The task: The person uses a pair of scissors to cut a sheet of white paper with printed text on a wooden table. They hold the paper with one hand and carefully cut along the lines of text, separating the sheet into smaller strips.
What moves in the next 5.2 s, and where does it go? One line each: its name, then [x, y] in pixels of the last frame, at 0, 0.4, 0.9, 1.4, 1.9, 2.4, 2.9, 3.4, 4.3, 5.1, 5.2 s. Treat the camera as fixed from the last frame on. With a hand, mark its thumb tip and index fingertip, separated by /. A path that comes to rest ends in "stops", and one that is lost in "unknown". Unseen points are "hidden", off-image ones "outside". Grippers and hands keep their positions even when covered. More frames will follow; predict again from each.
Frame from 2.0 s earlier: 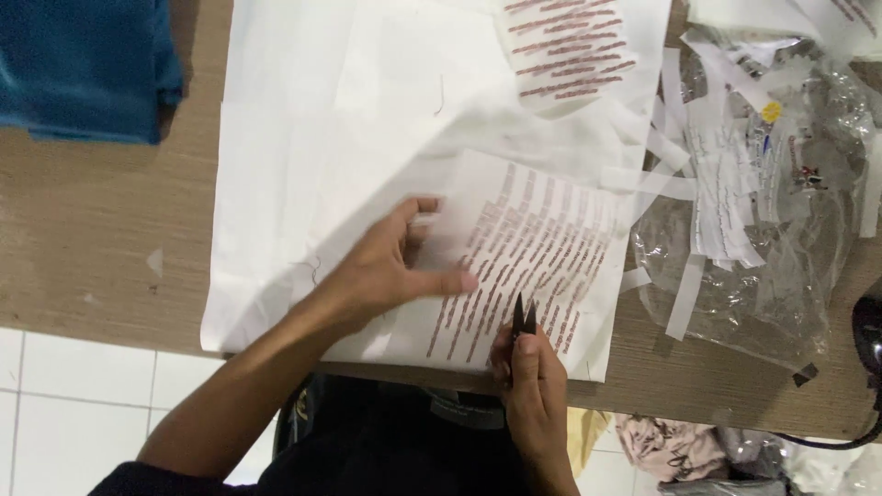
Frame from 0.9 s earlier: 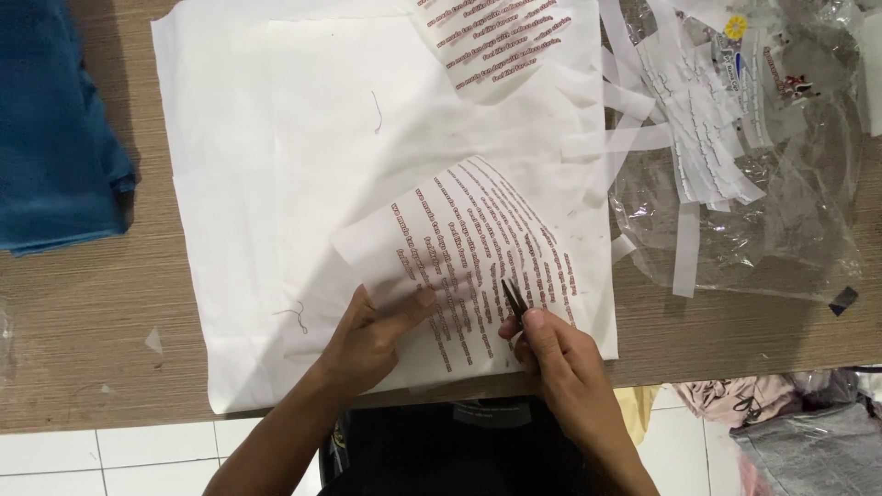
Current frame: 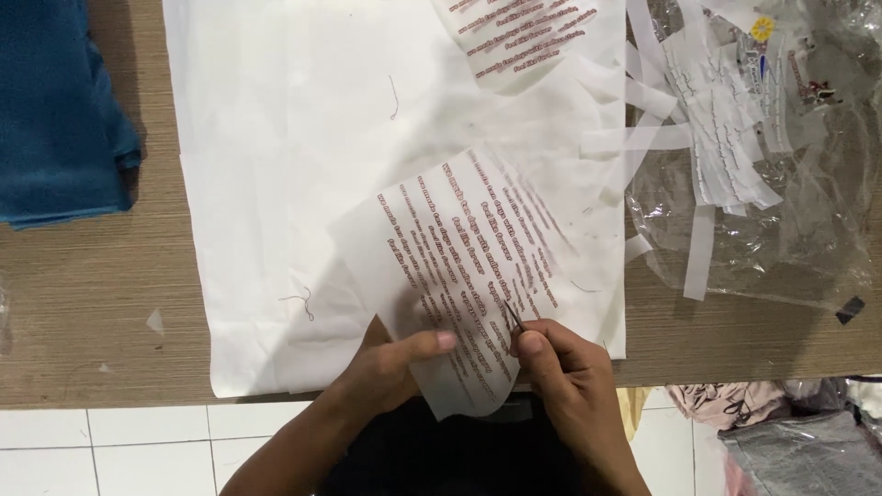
translucent sheet with red printed text: [462, 276] [454, 278] [462, 273] [466, 278] [478, 285] [476, 281] [478, 288] [477, 292] [438, 296] [417, 324] [418, 324]
small dark blue thread snips: [522, 331] [520, 337] [523, 337] [522, 336] [523, 338] [521, 335] [518, 336] [521, 336] [577, 351] [521, 323] [519, 324]
left hand: [454, 341]/[475, 302] [477, 328]/[482, 295] [485, 340]/[492, 309] [478, 342]/[487, 310] [487, 347]/[501, 322] [487, 344]/[499, 317] [489, 351]/[501, 324] [491, 353]/[504, 327] [454, 348]/[469, 307] [409, 380]/[456, 330] [409, 380]/[459, 328]
right hand: [529, 335]/[513, 355] [525, 344]/[507, 353] [529, 341]/[515, 362] [534, 341]/[519, 372] [532, 347]/[516, 369] [527, 347]/[513, 358] [528, 346]/[517, 368] [528, 342]/[523, 377] [563, 375]/[567, 315] [515, 327]/[525, 304] [515, 324]/[524, 307]

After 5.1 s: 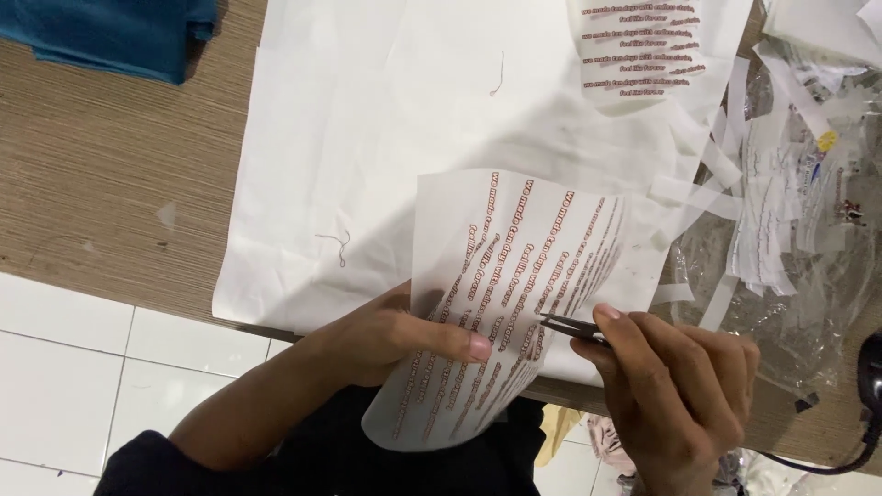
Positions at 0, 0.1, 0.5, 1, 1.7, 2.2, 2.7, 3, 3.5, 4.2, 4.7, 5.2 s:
translucent sheet with red printed text: [499, 303] [500, 304] [496, 310] [502, 311] [495, 340] [507, 344] [501, 346] [497, 348] [504, 353] [513, 365] [513, 371] [509, 354]
small dark blue thread snips: [590, 332] [588, 333] [583, 341] [575, 341] [625, 356] [624, 360] [606, 353] [602, 352] [602, 359] [597, 369] [592, 378] [609, 390]
left hand: [486, 355]/[531, 320] [487, 356]/[533, 319] [482, 356]/[537, 313] [478, 365]/[522, 333] [476, 391]/[494, 370] [492, 391]/[518, 329] [491, 391]/[505, 326] [492, 390]/[504, 345] [505, 398]/[504, 375] [514, 400]/[493, 382] [508, 402]/[479, 392] [504, 397]/[501, 372]
right hand: [581, 335]/[601, 316] [582, 332]/[601, 318] [575, 337]/[591, 333] [578, 336]/[587, 327] [639, 383]/[626, 331] [614, 397]/[613, 338] [597, 382]/[598, 337] [591, 382]/[604, 339] [590, 387]/[634, 364] [586, 398]/[605, 374] [579, 407]/[635, 410] [597, 425]/[605, 365]

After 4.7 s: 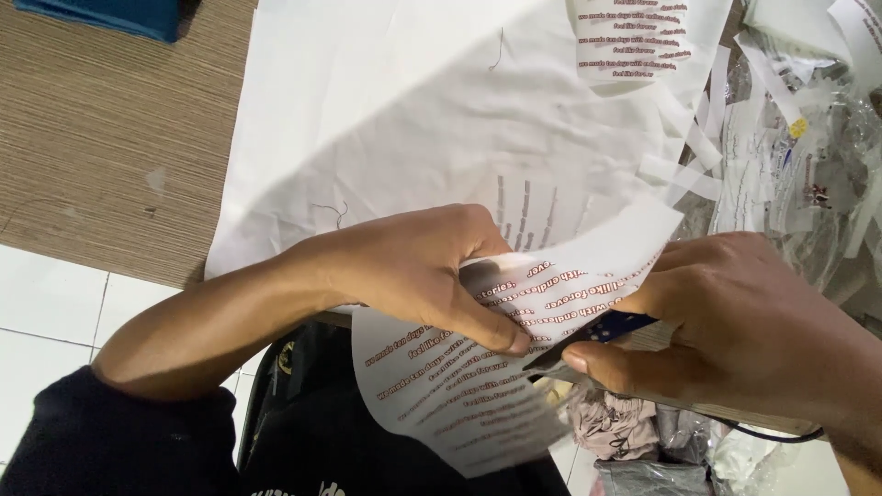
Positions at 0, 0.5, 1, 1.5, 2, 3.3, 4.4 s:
translucent sheet with red printed text: [521, 320] [519, 301] [529, 302] [531, 333] [543, 262] [512, 260] [511, 271]
small dark blue thread snips: [590, 333] [609, 338] [593, 351] [586, 362] [665, 347] [604, 325] [595, 329]
left hand: [516, 348]/[487, 341] [516, 339]/[510, 321] [525, 347]/[544, 313] [520, 366]/[547, 338] [505, 326]/[511, 255] [501, 308]/[531, 264] [504, 312]/[526, 274]
right hand: [579, 360]/[630, 363] [600, 369]/[605, 317] [580, 379]/[591, 334] [586, 385]/[645, 382] [643, 364]/[654, 324] [593, 332]/[579, 314] [587, 331]/[580, 330]

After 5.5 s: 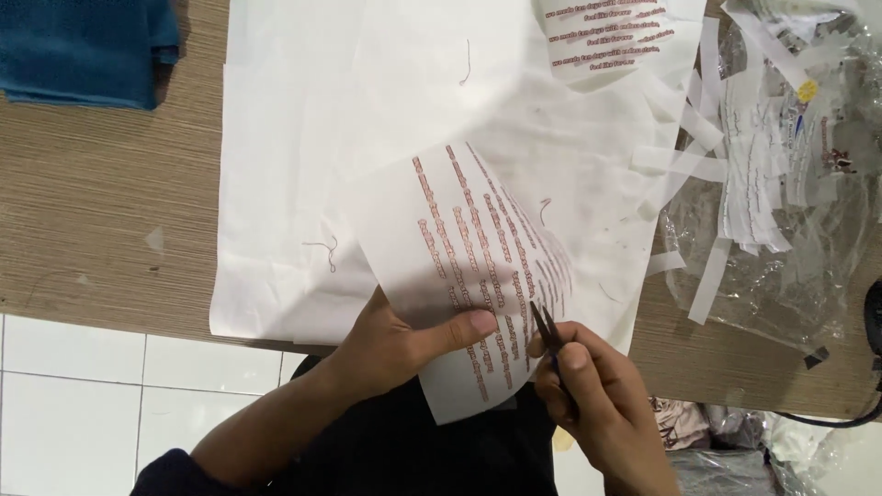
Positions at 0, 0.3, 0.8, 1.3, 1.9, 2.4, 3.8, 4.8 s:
translucent sheet with red printed text: [475, 278] [474, 273] [487, 287] [484, 287] [491, 293] [505, 294] [489, 330] [476, 322]
small dark blue thread snips: [554, 344] [544, 344] [540, 337] [543, 337] [543, 333] [543, 330] [587, 329] [570, 347]
left hand: [490, 324]/[503, 274] [491, 327]/[503, 288] [493, 328]/[504, 278] [498, 334]/[510, 294] [504, 338]/[511, 302] [512, 342]/[517, 309] [468, 368]/[503, 331] [467, 381]/[510, 331]
right hand: [567, 344]/[534, 352] [558, 343]/[531, 383] [546, 343]/[537, 378] [549, 346]/[538, 375] [555, 338]/[547, 390] [556, 333]/[545, 390] [579, 339]/[595, 307] [559, 346]/[578, 334]

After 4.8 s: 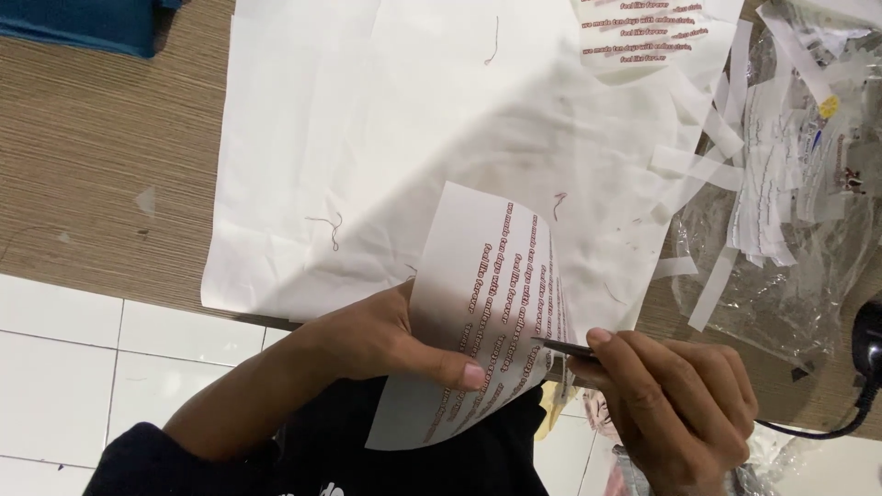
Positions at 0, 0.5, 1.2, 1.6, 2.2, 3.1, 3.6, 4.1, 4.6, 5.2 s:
translucent sheet with red printed text: [489, 320] [488, 320] [488, 302] [481, 327] [498, 343] [497, 352] [498, 354] [503, 351] [501, 343] [495, 296]
small dark blue thread snips: [584, 353] [580, 355] [622, 365] [618, 362] [603, 350] [592, 356] [587, 356] [582, 357] [576, 360] [630, 328]
left hand: [477, 381]/[522, 331] [475, 384]/[517, 338] [471, 357]/[514, 317] [473, 357]/[444, 366] [477, 371]/[515, 373] [480, 370]/[455, 371] [483, 367]/[466, 368] [489, 362]/[472, 368] [495, 360]/[474, 368] [492, 336]/[464, 342]
right hand: [574, 350]/[594, 340] [571, 350]/[589, 340] [618, 386]/[630, 328] [628, 394]/[626, 339] [583, 374]/[598, 355] [578, 377]/[597, 359] [573, 380]/[589, 359] [564, 388]/[582, 353] [553, 399]/[576, 353] [607, 362]/[624, 325]

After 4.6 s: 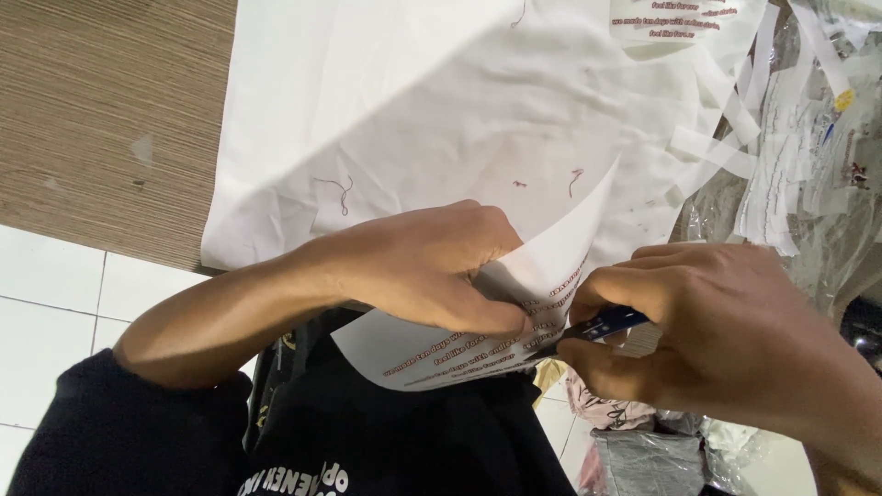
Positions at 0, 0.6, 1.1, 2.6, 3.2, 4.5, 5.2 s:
translucent sheet with red printed text: [526, 303] [518, 257] [505, 212] [504, 211] [519, 198] [514, 209] [520, 204]
small dark blue thread snips: [590, 329] [652, 297] [615, 280] [620, 266] [549, 275] stops
left hand: [519, 320]/[497, 328] [514, 297]/[484, 304] [503, 261]/[517, 234] [510, 261]/[521, 228] [523, 243]/[530, 215] [537, 256]/[529, 211] [537, 260]/[539, 244]
right hand: [566, 366]/[589, 322] [628, 328]/[643, 294] [586, 292]/[610, 272] [619, 273]/[606, 263] [550, 296]/[554, 278] [565, 291]/[552, 298] [566, 290]/[553, 301]

